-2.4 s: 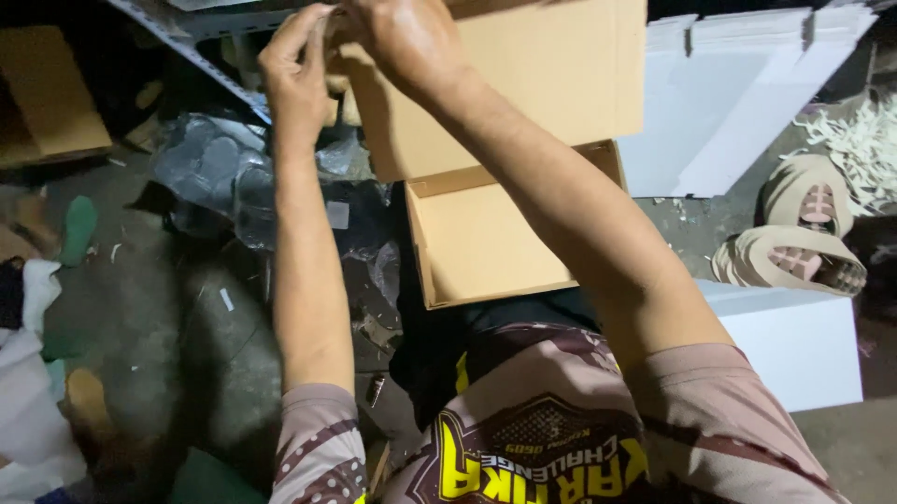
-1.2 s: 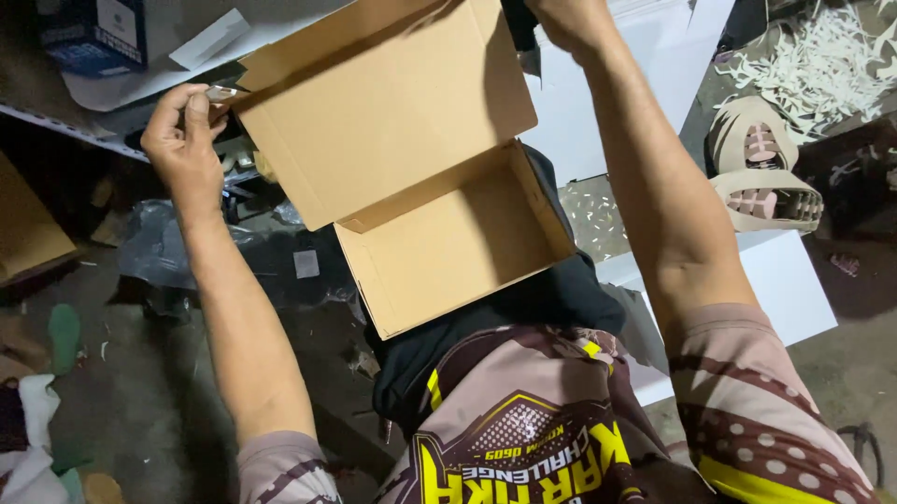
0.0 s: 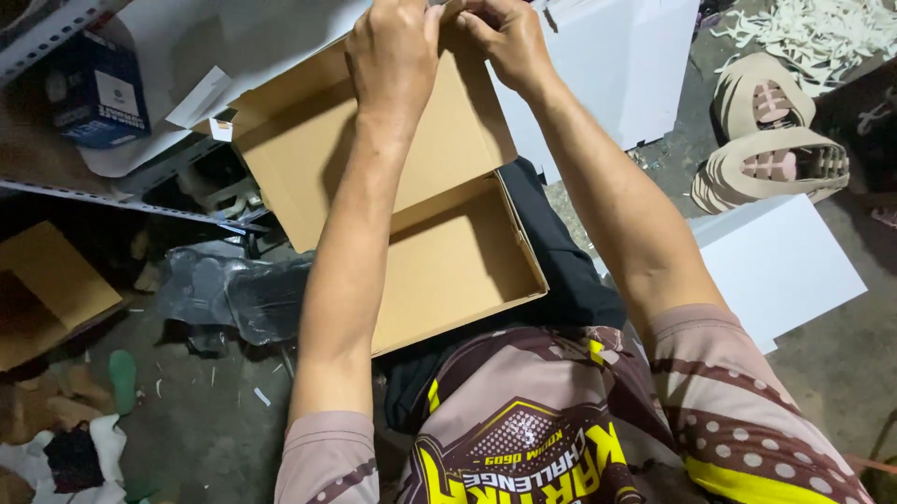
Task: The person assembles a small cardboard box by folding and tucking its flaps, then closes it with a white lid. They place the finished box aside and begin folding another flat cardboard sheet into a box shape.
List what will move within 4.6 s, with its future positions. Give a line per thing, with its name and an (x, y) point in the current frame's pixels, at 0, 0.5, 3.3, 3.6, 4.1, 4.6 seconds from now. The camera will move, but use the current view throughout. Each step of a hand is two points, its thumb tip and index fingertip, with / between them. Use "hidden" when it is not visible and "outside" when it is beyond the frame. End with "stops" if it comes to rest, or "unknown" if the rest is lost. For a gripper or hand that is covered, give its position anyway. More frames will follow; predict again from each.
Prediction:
left hand: (438, 10)/(420, 15) (424, 26)/(398, 39) unknown
right hand: (460, 17)/(450, 17) (461, 19)/(456, 23) (463, 62)/(459, 45) (469, 59)/(463, 43) (477, 88)/(473, 74) (483, 113)/(481, 99)

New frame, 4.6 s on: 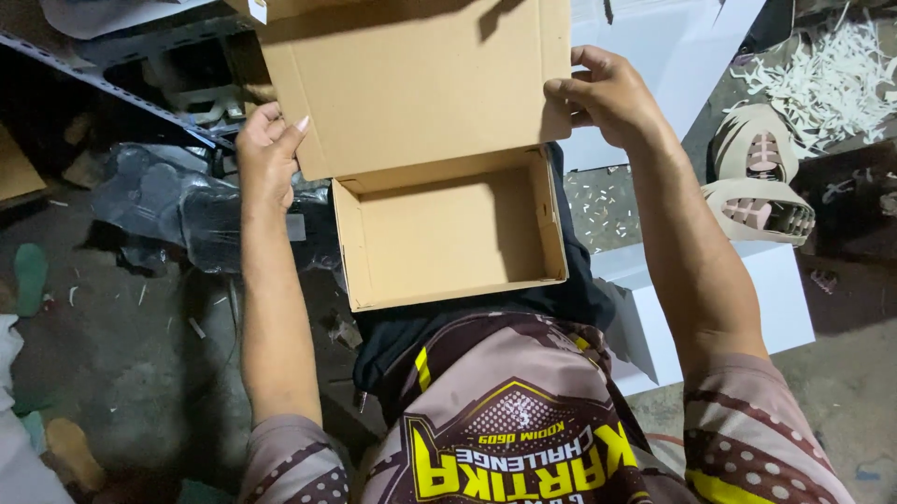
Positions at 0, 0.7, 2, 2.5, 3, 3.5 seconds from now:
left hand: (306, 118)/(294, 104) (299, 116)/(284, 116) (307, 111)/(268, 59) (300, 125)/(269, 60) (296, 124)/(272, 67) (303, 115)/(278, 62)
right hand: (551, 84)/(551, 68) (556, 75)/(558, 71) (556, 79)/(550, 18) (559, 94)/(549, 2) stops

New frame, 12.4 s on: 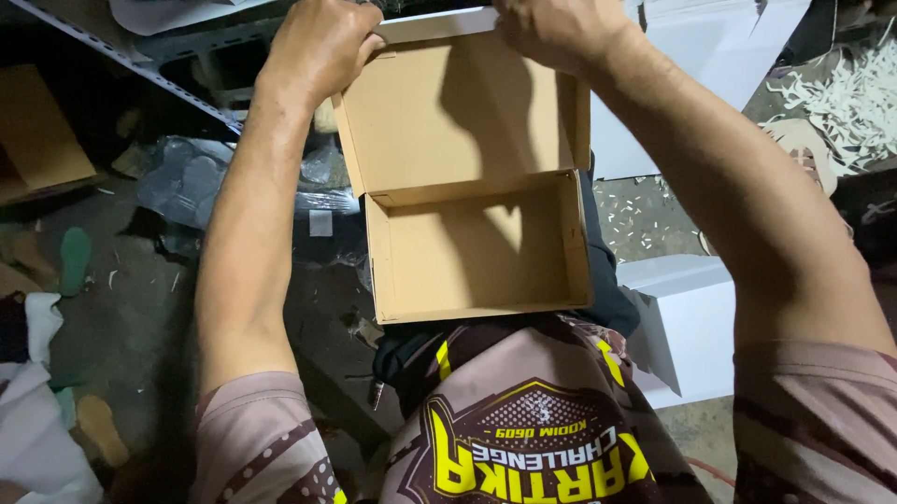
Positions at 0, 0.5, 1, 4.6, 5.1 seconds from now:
left hand: (380, 41)/(364, 33) (352, 41)/(355, 25) (337, 39)/(350, 23) (355, 39)/(339, 50) (469, 23)/outside

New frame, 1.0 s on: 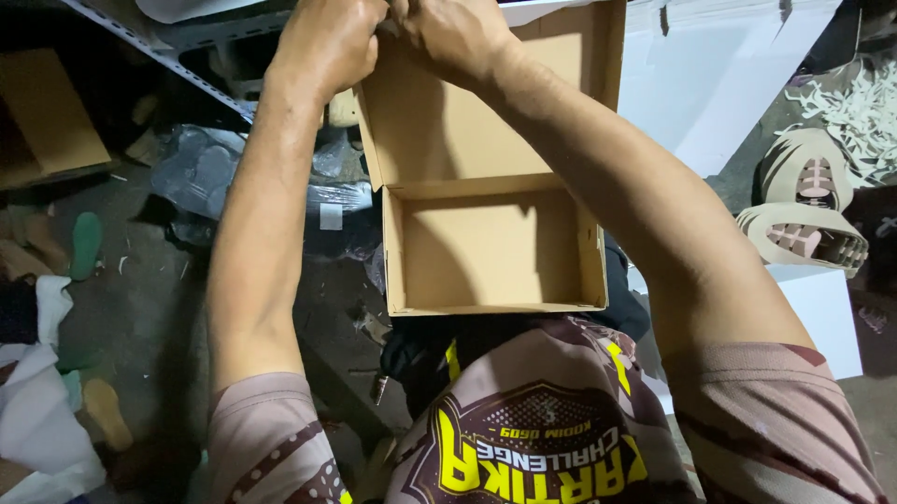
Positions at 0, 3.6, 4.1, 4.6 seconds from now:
left hand: (360, 31)/(374, 16) (378, 32)/(362, 43) (494, 18)/outside outside/(549, 4)

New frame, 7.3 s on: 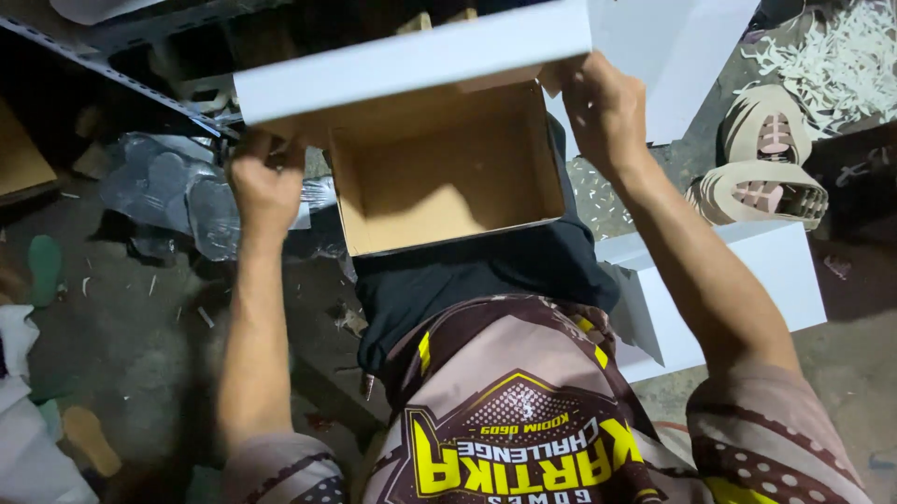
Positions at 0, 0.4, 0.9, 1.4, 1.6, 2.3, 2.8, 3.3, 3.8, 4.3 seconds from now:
white cardboard shoebox with brown interior: (428, 133) (438, 169) (434, 163) (446, 164) (440, 163) (443, 167) (440, 163) (442, 165) stops
left hand: (302, 139)/(291, 136) (314, 168)/(293, 138) (313, 163)/(294, 135) (315, 188)/(304, 152) (267, 193)/(311, 154) (351, 223)/(329, 170) (358, 223)/(328, 189) (368, 236)/(342, 206) (360, 234)/(339, 204) (356, 222)/(344, 193)
right hand: (575, 78)/(562, 75) (575, 126)/(559, 84) (557, 117)/(553, 91) (571, 77)/(541, 105) (562, 110)/(530, 104) (554, 147)/(533, 96) (550, 161)/(549, 133) (557, 202)/(558, 171) (384, 262)/(364, 229) (390, 247)/(364, 224)

